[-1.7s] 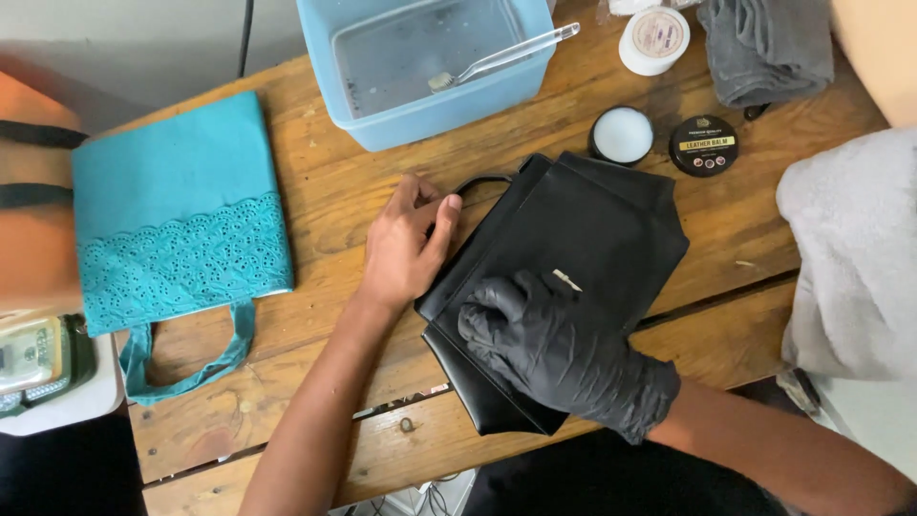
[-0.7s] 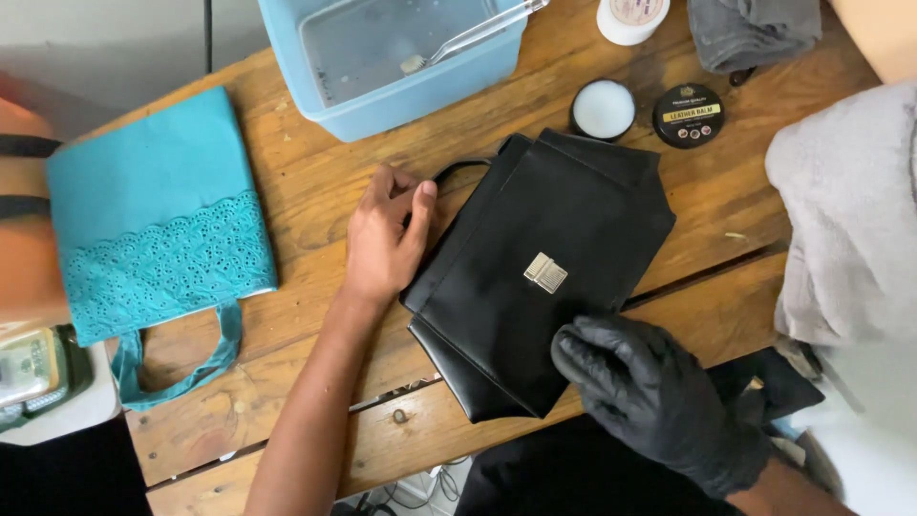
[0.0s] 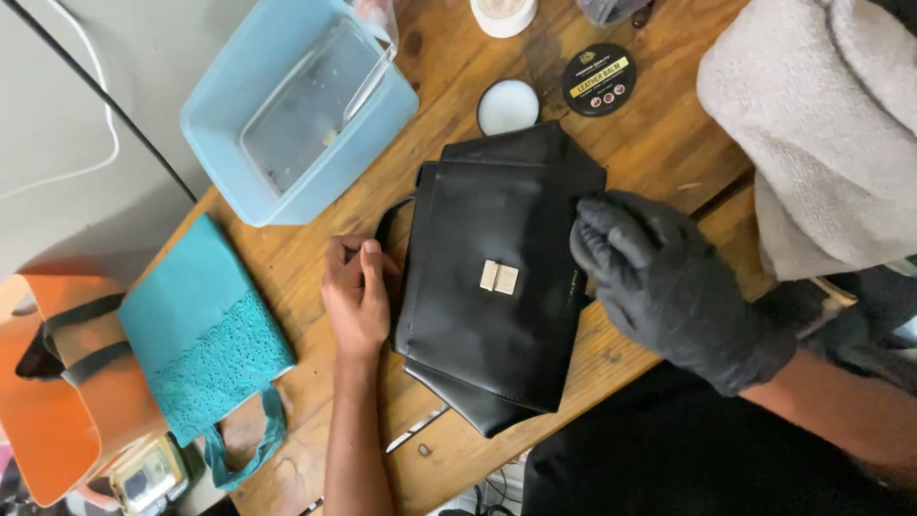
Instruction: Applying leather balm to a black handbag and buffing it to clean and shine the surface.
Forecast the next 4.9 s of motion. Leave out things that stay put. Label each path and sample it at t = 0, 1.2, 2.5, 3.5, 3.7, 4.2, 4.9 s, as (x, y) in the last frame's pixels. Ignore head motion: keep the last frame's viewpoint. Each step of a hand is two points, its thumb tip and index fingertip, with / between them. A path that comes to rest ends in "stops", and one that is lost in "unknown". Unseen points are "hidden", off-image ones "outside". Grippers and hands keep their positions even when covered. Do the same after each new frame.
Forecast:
black leather handbag: (494, 272) (483, 284) (469, 291) (480, 286) stops
gray applicator pad: (585, 244) (507, 381) (473, 395) (559, 272) (560, 257) (531, 296) (477, 275)
left hand: (366, 245)/(395, 278) (362, 251)/(391, 274) (362, 252)/(373, 276) (364, 251)/(384, 265) stops
right hand: (594, 285)/(572, 231) (514, 379)/(495, 360) (491, 412)/(460, 398) (575, 293)/(546, 267) (564, 288)/(542, 257) (546, 319)/(518, 288) (483, 290)/(481, 289)

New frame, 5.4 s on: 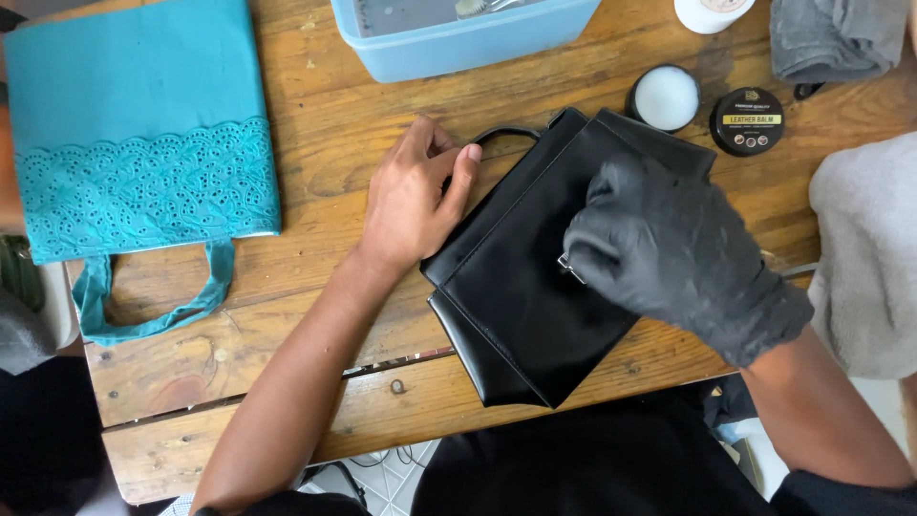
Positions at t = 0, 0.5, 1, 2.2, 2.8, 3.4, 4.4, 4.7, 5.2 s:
black leather handbag: (559, 251) (575, 252) (574, 249) (572, 249) (577, 248) (545, 262) (563, 255) (565, 252) (557, 253)
gray applicator pad: (580, 236) (628, 286) (674, 258) (691, 247) hidden hidden (658, 208) (555, 349) (646, 182)
right hand: (579, 246)/(603, 263) (629, 326)/(626, 282) (655, 299)/(674, 243) (672, 280)/(677, 238) (445, 308)/(441, 257) (509, 198)/(545, 153) (640, 236)/(650, 205) (549, 382)/(545, 345) (632, 195)/(638, 177)

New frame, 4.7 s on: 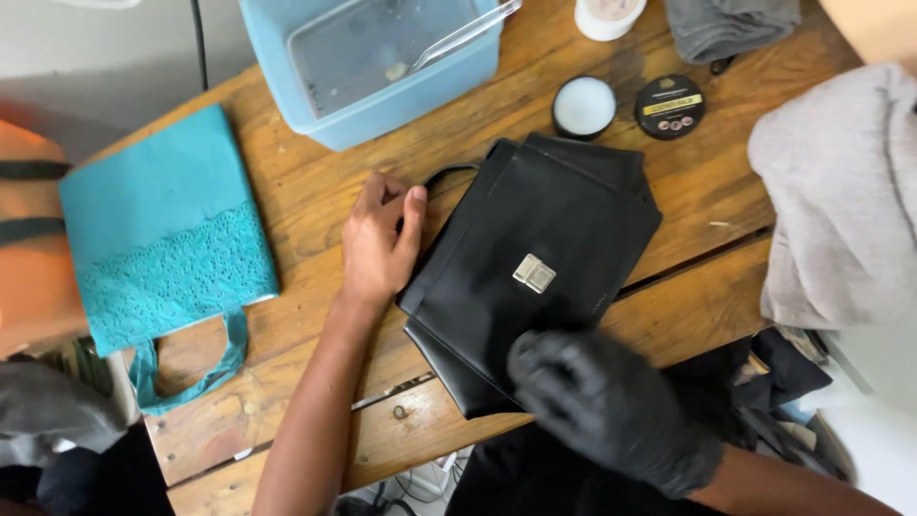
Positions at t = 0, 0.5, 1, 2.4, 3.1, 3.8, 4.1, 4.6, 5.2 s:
black leather handbag: (527, 267) (520, 269) (524, 269) (525, 267) (527, 266) (535, 258) (539, 262) (543, 267) (556, 278)
gray applicator pad: (527, 358) (568, 195) (605, 171) (597, 108) (717, 233) (701, 261) (697, 267) (688, 278) (692, 283)
left hand: (417, 194)/(415, 223) (419, 197)/(416, 223) (422, 195)/(421, 229) (416, 197)/(419, 215) (419, 197)/(421, 219) (432, 318)/(410, 278) (421, 288)/(399, 273) (452, 225)/(462, 216) (494, 212)/(471, 243)
right hand: (527, 389)/(516, 356) (560, 208)/(560, 192) (597, 167)/(616, 147) (608, 121)/(605, 100) (764, 196)/(697, 207) (692, 272)/(690, 247) (693, 272)/(681, 247) (703, 272)/(659, 245) (701, 283)/(662, 247)

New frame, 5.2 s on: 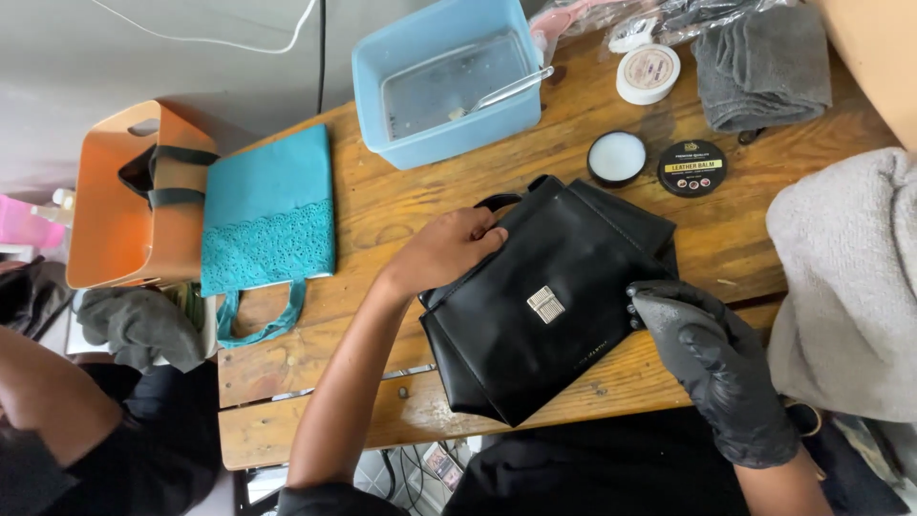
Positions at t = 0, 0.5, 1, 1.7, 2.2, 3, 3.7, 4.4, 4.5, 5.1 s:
black leather handbag: (547, 297) (517, 300) (506, 269) (501, 345) (481, 311) (507, 275) (510, 278) (518, 280) (529, 283) (541, 278)
gray applicator pad: (676, 327) (688, 329) (697, 331) (631, 451) (624, 397) (651, 310) (659, 323) (591, 407) (590, 400) (597, 397)
left hand: (503, 231)/(479, 254) (477, 282)/(477, 251) (480, 298)/(469, 265) (549, 290)/(480, 331) (518, 244)/(472, 262) (486, 296)/(466, 185) (490, 281)/(503, 216) (486, 280)/(509, 229) (491, 274)/(514, 225) (469, 223)/(542, 200)
right hand: (682, 327)/(656, 289) (707, 323)/(681, 290) (714, 307)/(683, 288) (902, 409)/(805, 333) (623, 429)/(586, 384) (667, 333)/(619, 275) (668, 338)/(633, 292) (578, 426)/(548, 388) (578, 424)/(548, 387) (581, 421)/(558, 386)

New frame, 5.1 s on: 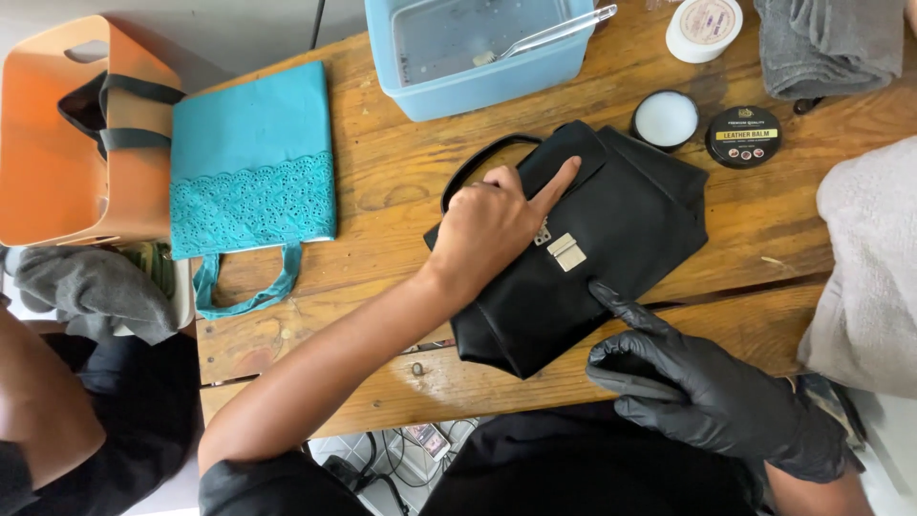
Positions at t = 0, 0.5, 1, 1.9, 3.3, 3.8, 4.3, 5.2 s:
black leather handbag: (570, 251) (573, 245) (575, 246) (577, 240) (575, 278) (565, 278) (572, 283) (587, 267)
gray applicator pad: (635, 378) (638, 368) (642, 368) (643, 362) (685, 209) (642, 193) (615, 179) (483, 253)
left hand: (494, 187)/(577, 165) (505, 192)/(576, 160) (513, 193)/(571, 157) (548, 256)/(545, 157) (549, 219)/(540, 223) (541, 221)/(535, 221) (528, 235)/(535, 185) (465, 301)/(459, 231)
right hand: (619, 403)/(590, 366) (622, 393)/(602, 302) (625, 391)/(602, 321) (633, 391)/(601, 313) (669, 219)/(667, 183) (633, 217)/(618, 183) (598, 191)/(596, 165) (487, 267)/(478, 236)

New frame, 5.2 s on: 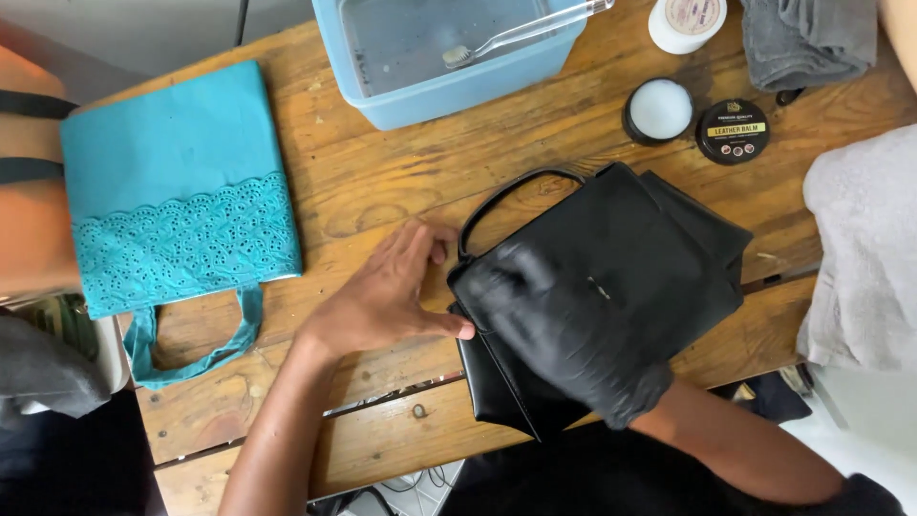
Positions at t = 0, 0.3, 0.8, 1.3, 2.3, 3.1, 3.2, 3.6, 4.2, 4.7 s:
black leather handbag: (602, 284) (580, 300) (574, 297) (595, 293) (599, 289) (576, 295) (578, 296) (593, 295) (589, 295) (573, 290)
gray applicator pad: (490, 280) (632, 189) (580, 216) (474, 280) (492, 312) (628, 230) (599, 251) (700, 106) (660, 114) (627, 241)
left hand: (473, 332)/(454, 253) (477, 328)/(455, 254) (472, 335)/(453, 245) (473, 331)/(449, 252) (471, 329)/(450, 265) (468, 329)/(456, 258) (472, 329)/(459, 254) (461, 324)/(452, 211) (453, 311)/(463, 218) (460, 315)/(468, 227)
right hand: (496, 295)/(482, 261) (613, 202)/(614, 179) (574, 228)/(576, 186) (478, 308)/(470, 265) (499, 335)/(488, 296) (601, 260)/(608, 226) (593, 276)/(594, 245) (679, 115)/(689, 79) (651, 148)/(672, 100) (608, 270)/(607, 222)

